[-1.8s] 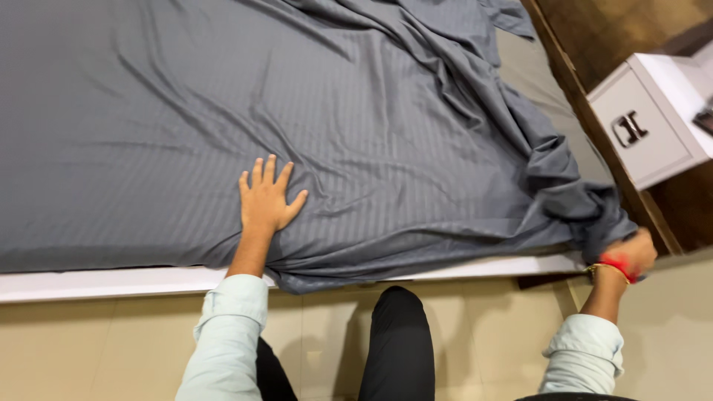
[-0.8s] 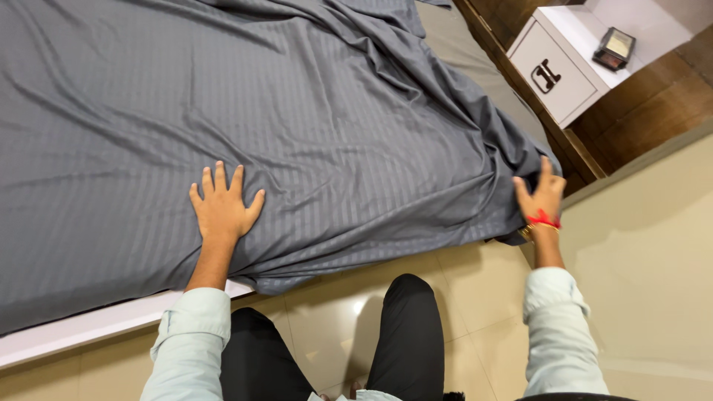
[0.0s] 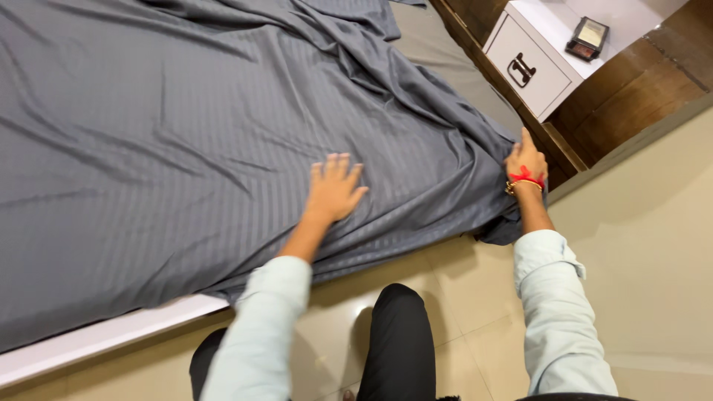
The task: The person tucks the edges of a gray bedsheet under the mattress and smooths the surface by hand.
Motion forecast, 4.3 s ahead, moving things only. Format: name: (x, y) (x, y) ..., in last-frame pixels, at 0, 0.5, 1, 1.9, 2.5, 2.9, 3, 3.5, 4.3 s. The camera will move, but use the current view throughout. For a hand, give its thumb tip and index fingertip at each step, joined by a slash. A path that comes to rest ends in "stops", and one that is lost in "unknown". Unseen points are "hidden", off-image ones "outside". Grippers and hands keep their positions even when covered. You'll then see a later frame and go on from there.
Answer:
gray striped bedsheet: (245, 145) (250, 155) (250, 158) (248, 153) (222, 173) (203, 176) (201, 179) (207, 176) (196, 184)
left hand: (363, 190)/(355, 164) (398, 191)/(391, 162) (396, 190)/(388, 162) (392, 183)/(385, 157) (327, 286)/(328, 271) (265, 299)/(271, 280) (263, 291)/(266, 278) (281, 294)/(282, 274) (273, 279)/(266, 259)
right hand: (517, 144)/(524, 130) (541, 131)/(553, 124) (497, 141)/(516, 131) (487, 211)/(495, 212) (436, 257)/(457, 246) (366, 263)/(358, 255) (363, 252)/(356, 247) (347, 262)/(350, 256) (335, 284)/(321, 269)

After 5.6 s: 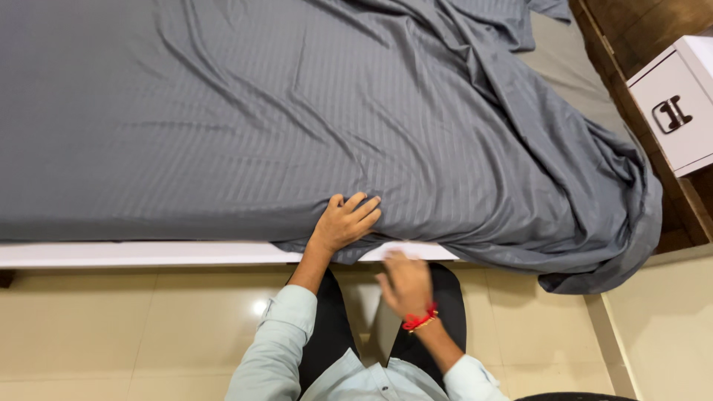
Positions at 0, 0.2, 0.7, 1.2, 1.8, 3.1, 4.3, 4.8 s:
left hand: (375, 226)/(376, 210) (375, 226)/(376, 206) (369, 226)/(368, 207) (328, 256)/(319, 239) (339, 258)/(321, 235) (323, 258)/(318, 247) (281, 207)/(262, 178) (284, 204)/(260, 168)
right hand: (380, 274)/(385, 253) (338, 279)/(355, 244) (344, 267)/(355, 239) (337, 266)/(359, 237) (333, 275)/(343, 234) (350, 277)/(375, 240) (432, 197)/(439, 198) (434, 171)/(442, 173)

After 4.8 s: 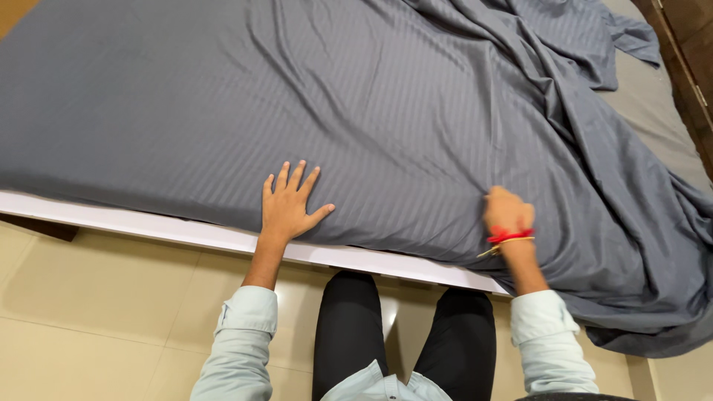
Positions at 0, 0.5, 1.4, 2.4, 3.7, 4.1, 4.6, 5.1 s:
gray striped bedsheet: (392, 134) (395, 136) (399, 137) (394, 144) (409, 143) (423, 148) (444, 147) (460, 147)
left hand: (333, 208)/(316, 169) (334, 208)/(317, 169) (335, 245)/(344, 211) (354, 245)/(341, 202) (481, 213)/(473, 175) (476, 210)/(471, 172) (530, 213)/(504, 175) (525, 214)/(506, 179)
right hand: (485, 197)/(493, 201) (498, 185)/(504, 189) (398, 284)/(412, 252) (417, 273)/(427, 255) (544, 227)/(563, 206) (520, 217)/(534, 188) (589, 176)/(604, 175) (611, 165)/(618, 167)

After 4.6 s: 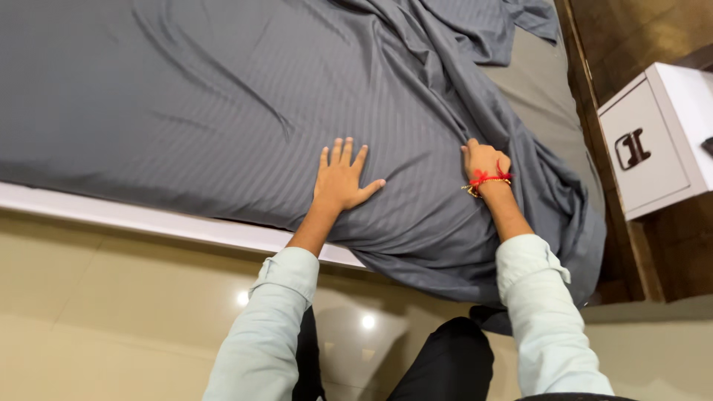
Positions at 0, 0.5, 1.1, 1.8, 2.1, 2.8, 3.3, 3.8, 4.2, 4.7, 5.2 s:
gray striped bedsheet: (323, 120) (335, 120) (339, 121) (374, 126) (380, 131) (373, 135) (370, 133) (385, 133) (391, 137) (402, 138) (394, 135)
left hand: (382, 183)/(361, 146) (380, 184)/(364, 150) (381, 184)/(367, 151) (382, 175)/(371, 144) (383, 175)/(371, 146) (378, 181)/(367, 153) (380, 177)/(370, 147) (496, 225)/(501, 205) (573, 243)/(569, 217) (562, 271)/(589, 255) (569, 264)/(578, 253)
right hand: (461, 147)/(479, 146) (479, 134)/(489, 137) (502, 134)/(510, 135) (578, 285)/(591, 272) (586, 292)/(601, 283) (541, 282)/(596, 277) (545, 273)/(583, 267) (562, 278)/(582, 272) (557, 277)/(587, 267) (554, 298)/(574, 292) (526, 297)/(544, 301)

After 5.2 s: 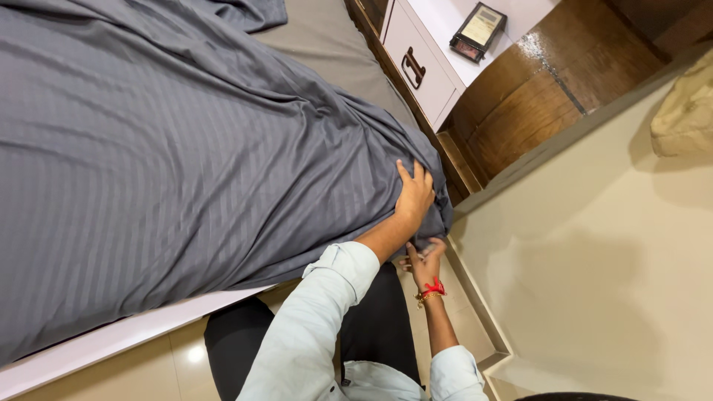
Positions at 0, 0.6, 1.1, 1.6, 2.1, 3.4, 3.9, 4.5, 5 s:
gray striped bedsheet: (200, 160) (202, 162) (198, 170) (193, 172) (193, 169) (137, 169) (133, 160) (139, 158) (127, 162)
left hand: (424, 198)/(428, 184) (428, 200)/(429, 191) (427, 198)/(431, 188) (423, 198)/(431, 184) (365, 233)/(368, 217) (231, 214)/(206, 184) (232, 206)/(203, 173) stops
right hand: (410, 244)/(428, 238) (413, 236)/(426, 217) (403, 245)/(415, 226) (388, 247)/(395, 223) (392, 243)/(408, 223) (373, 136)/(377, 128) (333, 99)/(336, 90) (351, 78)/(343, 53) (323, 123)/(322, 102)

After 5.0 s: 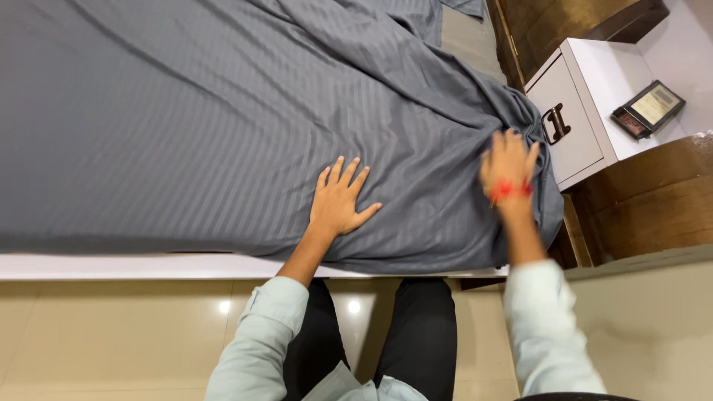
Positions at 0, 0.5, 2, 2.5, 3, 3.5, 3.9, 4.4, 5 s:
gray striped bedsheet: (299, 129) (294, 134) (274, 138) (269, 126) (282, 122) (278, 120) (277, 124) stops
left hand: (379, 206)/(365, 167) (356, 209)/(352, 202) (342, 274)/(336, 252) (337, 211)/(323, 181) (336, 212)/(324, 179) (334, 214)/(322, 179) (332, 216)/(320, 181) (340, 226)/(330, 182) (346, 229)/(337, 187)
right hand: (485, 159)/(493, 140) (423, 263)/(416, 253) (388, 254)/(390, 236) (431, 239)/(437, 237) (487, 224)/(496, 232) (500, 227)/(502, 235) (514, 232)/(516, 237) (496, 179)/(503, 168) (446, 152)/(470, 131)

